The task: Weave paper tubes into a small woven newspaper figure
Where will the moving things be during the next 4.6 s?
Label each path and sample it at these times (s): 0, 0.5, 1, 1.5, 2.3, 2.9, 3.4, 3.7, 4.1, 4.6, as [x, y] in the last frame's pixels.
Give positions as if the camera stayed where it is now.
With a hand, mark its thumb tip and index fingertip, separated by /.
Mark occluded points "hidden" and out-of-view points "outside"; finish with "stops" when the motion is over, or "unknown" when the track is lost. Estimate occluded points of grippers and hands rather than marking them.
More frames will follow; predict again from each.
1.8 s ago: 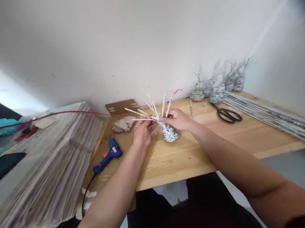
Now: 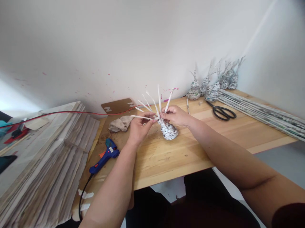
right hand: [157, 117]/[161, 119] [156, 114]/[160, 116] [156, 116]/[160, 118] [156, 115]/[159, 119] [159, 119]/[161, 119] [160, 124]/[159, 122] [157, 117]/[161, 117] [158, 117]/[161, 116] [156, 120]/[160, 120] [156, 119]/[157, 118]

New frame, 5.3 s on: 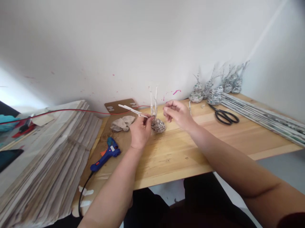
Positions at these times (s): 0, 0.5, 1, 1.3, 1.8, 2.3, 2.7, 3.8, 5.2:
woven newspaper figure with protruding paper tubes: [158, 125] [157, 128] [157, 125] [156, 128] [155, 130] [159, 130] [157, 131] [159, 129] [159, 133]
left hand: [152, 117]/[151, 117] [155, 118]/[155, 119] [154, 116]/[156, 119] [151, 115]/[153, 108] [146, 114]/[151, 114] [163, 122]/[163, 122] [161, 122]/[161, 119] [156, 118]/[155, 113] [158, 119]/[157, 117]
right hand: [161, 109]/[164, 109] [155, 124]/[153, 122] [155, 120]/[151, 118] [155, 121]/[150, 119] [156, 113]/[159, 115] [157, 112]/[162, 116] [157, 119]/[160, 121] [158, 121]/[162, 125] [159, 123]/[163, 127]

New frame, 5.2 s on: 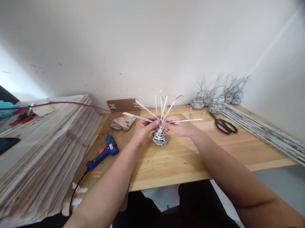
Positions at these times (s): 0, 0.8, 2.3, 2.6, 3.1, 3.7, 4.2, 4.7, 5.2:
left hand: [161, 121]/[159, 119] [153, 117]/[152, 110] [157, 122]/[159, 120] [157, 122]/[159, 122] [159, 124]/[158, 123] [163, 122]/[160, 120] [160, 123]/[158, 121] [160, 124]/[157, 124] [159, 124]/[159, 124]
right hand: [161, 125]/[165, 130] [159, 126]/[161, 128] [160, 125]/[160, 126] [161, 125]/[161, 127] [162, 124]/[161, 125] [161, 126]/[160, 127] [161, 123]/[161, 128] [162, 120]/[161, 124] [160, 117]/[160, 121]

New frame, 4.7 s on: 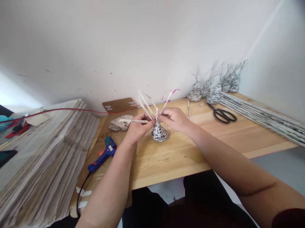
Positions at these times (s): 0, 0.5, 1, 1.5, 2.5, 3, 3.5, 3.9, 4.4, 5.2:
left hand: [157, 121]/[153, 122] [156, 121]/[156, 121] [152, 118]/[154, 118] [153, 118]/[155, 118] [156, 119]/[154, 115] [159, 122]/[157, 119] [159, 121]/[154, 121] [158, 121]/[156, 120] [158, 119]/[154, 120] [157, 119]/[152, 112]
right hand: [158, 117]/[158, 120] [156, 114]/[156, 117] [159, 111]/[160, 116] [156, 124]/[154, 119] [158, 118]/[160, 119] [157, 124]/[159, 122] [156, 126]/[158, 122] [156, 122]/[159, 119] [156, 120]/[159, 118] [156, 119]/[160, 117]

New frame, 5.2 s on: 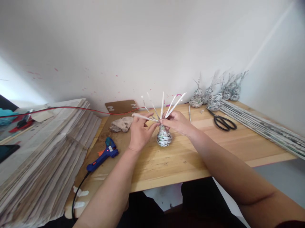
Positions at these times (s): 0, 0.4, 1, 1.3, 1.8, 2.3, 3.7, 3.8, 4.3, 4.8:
left hand: [159, 122]/[154, 115] [154, 121]/[158, 121] [156, 123]/[157, 124] [157, 124]/[158, 124] [160, 123]/[158, 122] [160, 123]/[158, 123] [160, 128]/[158, 127] stops

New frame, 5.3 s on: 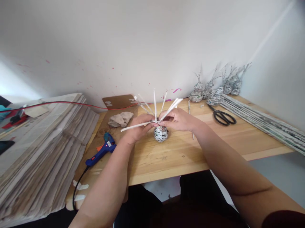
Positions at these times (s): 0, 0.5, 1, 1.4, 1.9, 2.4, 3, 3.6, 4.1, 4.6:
woven newspaper figure with protruding paper tubes: [161, 132] [161, 135] [160, 134] [160, 134] [160, 134] [160, 134] [159, 134] [157, 133] [155, 136] [153, 137]
left hand: [159, 124]/[156, 126] [162, 129]/[156, 128] [159, 123]/[157, 125] [159, 122]/[156, 125] [158, 122]/[156, 127] [155, 119]/[153, 117] [162, 125]/[161, 119] [157, 121]/[154, 121] [158, 127]/[154, 122] [157, 128]/[152, 122]
right hand: [160, 125]/[159, 125] [160, 129]/[160, 129] [162, 125]/[162, 125] [160, 126]/[158, 126] [161, 127]/[159, 125] [159, 125]/[157, 123] [161, 125]/[158, 120] [159, 123]/[152, 115] [156, 129]/[158, 126] [157, 128]/[158, 126]

